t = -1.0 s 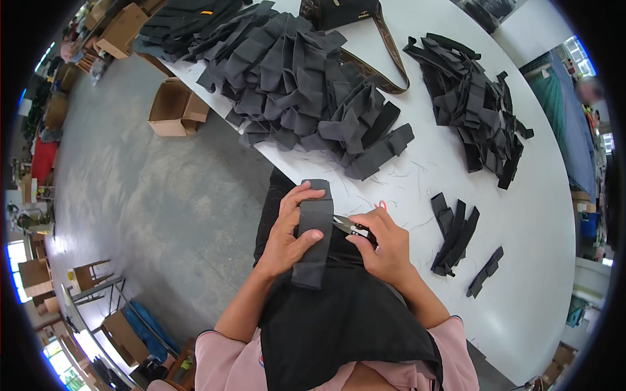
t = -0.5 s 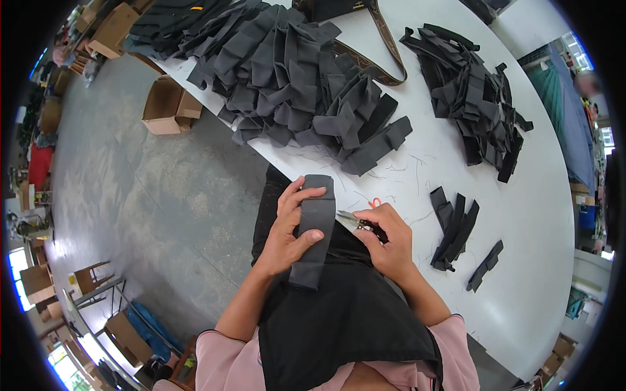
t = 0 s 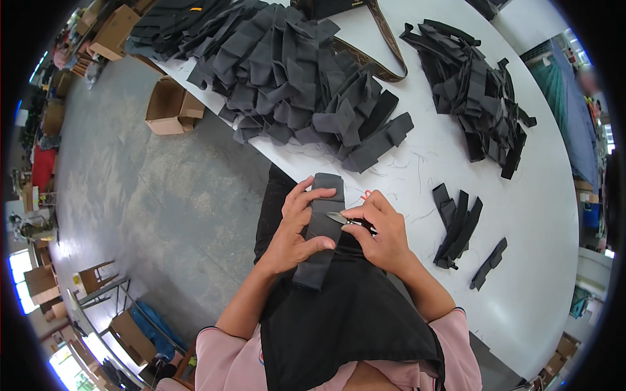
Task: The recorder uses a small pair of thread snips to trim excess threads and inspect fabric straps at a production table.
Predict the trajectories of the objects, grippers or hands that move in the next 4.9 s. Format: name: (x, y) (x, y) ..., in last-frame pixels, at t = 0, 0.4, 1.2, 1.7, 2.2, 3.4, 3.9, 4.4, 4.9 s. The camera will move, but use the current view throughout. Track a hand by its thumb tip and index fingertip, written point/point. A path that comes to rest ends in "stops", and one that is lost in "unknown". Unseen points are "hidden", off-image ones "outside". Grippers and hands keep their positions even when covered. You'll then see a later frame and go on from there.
dark gray fabric strap: (321, 231) (355, 207) (391, 203) (377, 213) (373, 215) (370, 217) (372, 215) (373, 220) (377, 226)
thread snips with red loop: (352, 222) (402, 252) (421, 232) (405, 214) (396, 217) (404, 227) (395, 225) (404, 232) (404, 232)
left hand: (339, 247)/(335, 215) (357, 169)/(365, 172) (380, 183)/(386, 169) (381, 223)/(376, 215) (377, 214)/(373, 214) (370, 224)/(365, 222) (376, 226)/(368, 220) (375, 214)/(377, 214) (376, 216)/(381, 217)
right hand: (347, 227)/(348, 212) (376, 247)/(388, 228) (406, 223)/(402, 227) (390, 208)/(387, 218) (385, 212)/(392, 206) (398, 232)/(404, 220) (389, 227)/(398, 215) (395, 236)/(403, 223) (395, 235)/(404, 222)

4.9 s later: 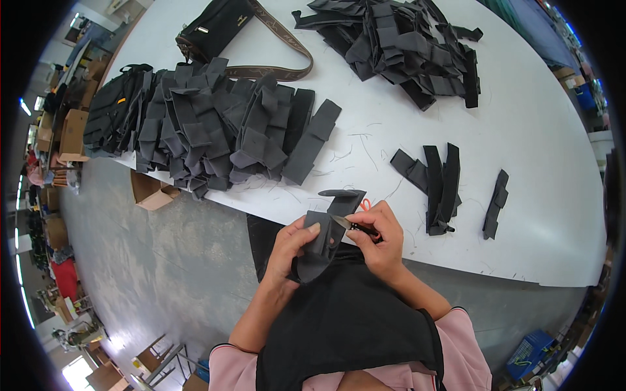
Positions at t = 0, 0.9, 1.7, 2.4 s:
dark gray fabric strap: (325, 233) (337, 237) (324, 229) (315, 231)
thread snips with red loop: (356, 227) (357, 211) (351, 229) (361, 241)
left hand: (317, 225)/(328, 221) (332, 232)/(337, 229) (316, 225)/(318, 219) (312, 206)/(317, 209)
right hand: (348, 233)/(350, 218) (338, 218)/(346, 220) (348, 236)/(349, 223) (355, 247)/(359, 234)

